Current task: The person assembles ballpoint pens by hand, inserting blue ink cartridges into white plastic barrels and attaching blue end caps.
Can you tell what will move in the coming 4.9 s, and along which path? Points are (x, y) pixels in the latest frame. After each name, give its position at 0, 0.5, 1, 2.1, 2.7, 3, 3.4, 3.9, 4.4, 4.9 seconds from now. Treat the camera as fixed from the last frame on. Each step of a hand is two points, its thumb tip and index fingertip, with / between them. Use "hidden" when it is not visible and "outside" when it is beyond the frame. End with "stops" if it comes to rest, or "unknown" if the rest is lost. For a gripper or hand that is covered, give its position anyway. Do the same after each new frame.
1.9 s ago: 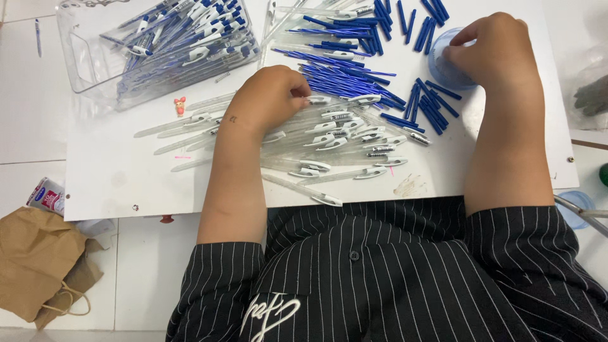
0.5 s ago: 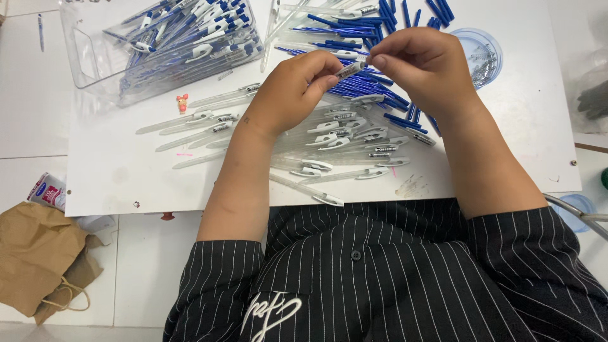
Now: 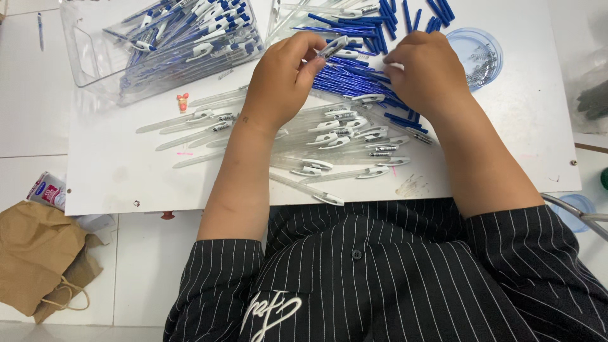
clear pen barrel with white clip: (328, 49) (323, 51) (324, 56) (326, 56) (331, 60) (328, 55) (331, 55) (336, 60) (343, 66) (343, 65)
thin blue ink cartridge: hidden (388, 55) (386, 39) hidden hidden hidden hidden hidden hidden hidden
blue end cap: hidden hidden hidden hidden hidden (406, 44) (387, 50) (371, 53) (373, 61) (374, 57)
left hand: (319, 59)/(324, 51) (313, 61)/(322, 53) (316, 64)/(324, 56) (319, 66)/(324, 56) (321, 70)/(326, 59) (320, 66)/(324, 54) (323, 64)/(329, 54) (328, 67)/(335, 56) (337, 73)/(342, 64) (330, 77)/(346, 48)
right hand: (387, 65)/(385, 62) (420, 45)/(411, 44) (438, 29)/(431, 31) (414, 43)/(410, 31) (417, 49)/(423, 48) (413, 54)/(422, 52) (397, 53)/(390, 52) (389, 50)/(387, 51) (388, 54)/(384, 55) (384, 56)/(381, 57)

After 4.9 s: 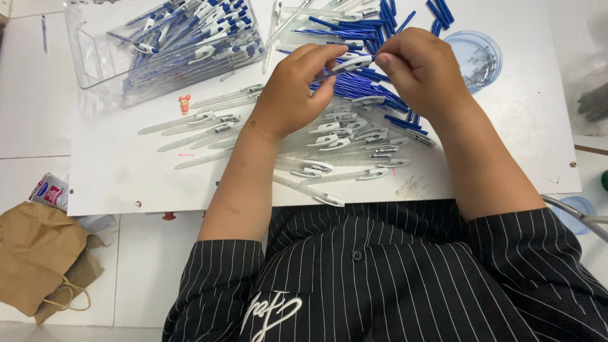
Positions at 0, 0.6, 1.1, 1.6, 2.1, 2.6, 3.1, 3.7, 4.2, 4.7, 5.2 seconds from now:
clear pen barrel with white clip: (344, 66) (323, 40) hidden hidden hidden hidden hidden hidden hidden hidden hidden
clear pen barrel with white clip: hidden hidden (350, 104) (350, 104) (347, 92) (346, 79) (349, 73) (351, 76) (346, 55) (339, 49) (339, 49)
small metal spring: hidden hidden hidden hidden hidden hidden (405, 47) (390, 62) hidden hidden hidden
left hand: (331, 79)/(347, 50) (312, 54)/(326, 32) (227, 21)/outside (331, 108)/(332, 110) (331, 95)/(330, 99) (328, 87)/(327, 90) (328, 81)/(332, 81) (331, 86)/(331, 83) (323, 71)/(323, 70) (320, 67)/(319, 67) (319, 67)/(318, 66)
right hand: (384, 58)/(381, 59) (385, 44)/(382, 39) (427, 24)/(425, 21) (464, 39)/(464, 40) (460, 64)/(455, 63) (457, 62)/(455, 57) (417, 49)/(411, 45) (397, 63)/(395, 60) (398, 42)/(388, 47) (370, 77)/(373, 80) outside/(499, 8)

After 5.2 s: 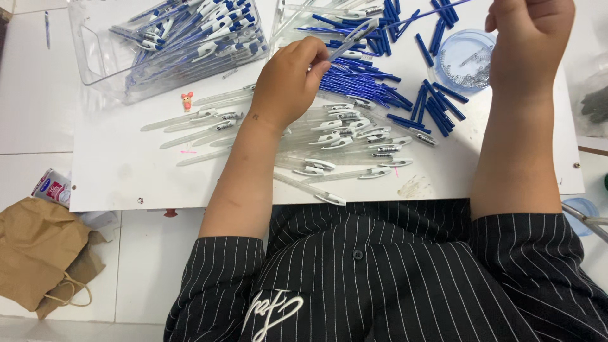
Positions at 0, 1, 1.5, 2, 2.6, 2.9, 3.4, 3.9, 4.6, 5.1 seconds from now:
clear pen barrel with white clip: (344, 47) (350, 59) (349, 57) (349, 60) (352, 60) (354, 63) (355, 63) hidden hidden hidden
blue end cap: hidden hidden (406, 39) (406, 42) (402, 43) (393, 51) hidden hidden hidden hidden
left hand: (324, 64)/(323, 63) (328, 72)/(328, 71) (326, 72)/(326, 71) (328, 71)/(326, 71) (329, 70)/(337, 67) (332, 71)/(339, 65) (335, 74)/(342, 66) (207, 11)/outside (316, 110)/(318, 102) (314, 112)/(318, 112)
right hand: outside/(507, 6) (401, 75)/(398, 73) (433, 45)/(429, 40) (433, 45)/(425, 40) (424, 41)/(413, 39) (398, 51)/(394, 48) (399, 48)/(397, 50) (454, 9)/(447, 0) (478, 31)/(475, 29) (486, 50)/(467, 46)

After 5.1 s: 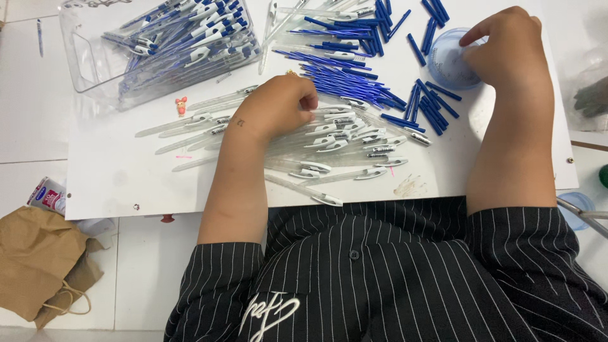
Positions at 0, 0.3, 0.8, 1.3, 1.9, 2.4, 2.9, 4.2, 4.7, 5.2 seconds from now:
clear pen barrel with white clip: (320, 111) (329, 87) (340, 72) (342, 76) (335, 60) (330, 58) (337, 66) (336, 63) stops
thin blue ink cartridge: hidden hidden hidden hidden hidden (412, 46) (421, 29) hidden hidden hidden
blue end cap: (416, 49) (416, 49) (416, 49) (416, 49) (416, 49) (416, 49) (416, 49) (402, 54) (378, 50) (376, 54)
left hand: (308, 113)/(312, 113) (316, 93)/(316, 93) (323, 81)/(327, 78) (325, 85)/(331, 79) (319, 73)/(323, 71) (314, 70)/(319, 66) (323, 75)/(326, 74) (320, 75)/(322, 72) (319, 72)/(322, 68) (317, 69)/(320, 65)
right hand: (476, 48)/(458, 45) (465, 53)/(454, 50) (382, 63)/(378, 61) (379, 69)/(377, 68) (377, 85)/(381, 84) (445, 8)/(444, 20) outside (408, 54)/(409, 53) (396, 52)/(389, 50) (391, 57)/(387, 54)

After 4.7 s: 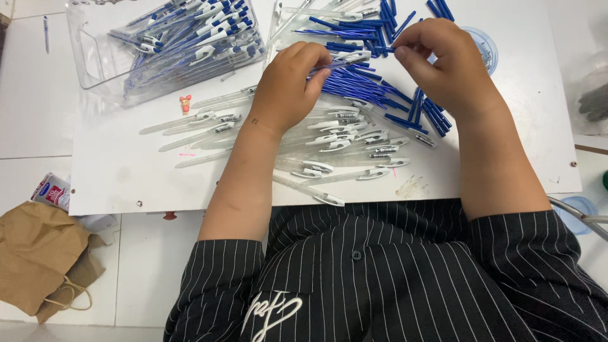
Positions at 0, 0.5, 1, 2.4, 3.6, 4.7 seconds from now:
clear pen barrel with white clip: (340, 61) (339, 60) (340, 61) (353, 63) hidden hidden
clear pen barrel with white clip: hidden hidden hidden hidden (326, 109) (336, 77)
left hand: (325, 71)/(327, 67) (323, 68)/(325, 64) (323, 69)/(326, 64) (338, 70)/(338, 68) (317, 108)/(319, 109) (321, 82)/(322, 81)
right hand: (402, 52)/(395, 50) (397, 57)/(393, 54) (400, 54)/(395, 51) (392, 43)/(395, 74) (473, 32)/(468, 32) (455, 57)/(449, 56)

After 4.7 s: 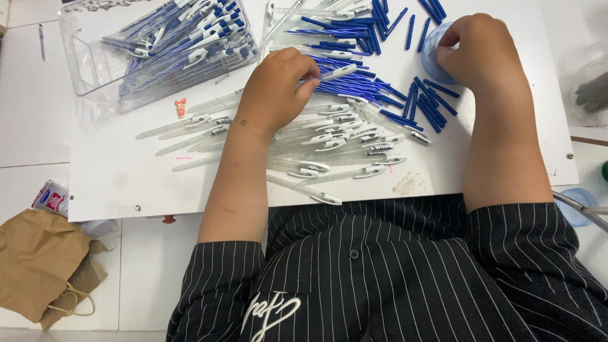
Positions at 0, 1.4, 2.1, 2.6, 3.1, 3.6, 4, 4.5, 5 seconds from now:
clear pen barrel with white clip: (329, 76) (327, 68) (337, 70) (341, 74) (319, 41) (321, 46) (318, 44) (321, 47) (324, 52)
thin blue ink cartridge: hidden hidden hidden hidden hidden hidden (384, 13) (399, 16) (402, 18)
left hand: (315, 81)/(316, 80) (310, 77)/(312, 78) (318, 77)/(322, 78) (323, 80)/(328, 78) (301, 57)/(307, 58) (303, 59)/(307, 59) (299, 57)/(307, 58) (302, 59)/(310, 60) (305, 62)/(312, 62)
right hand: (448, 52)/(442, 51) (456, 45)/(447, 42) (377, 65)/(372, 62) (369, 64)/(372, 49) (366, 56)/(361, 48) (375, 51)/(376, 51) (430, 6)/(421, 5) outside outside

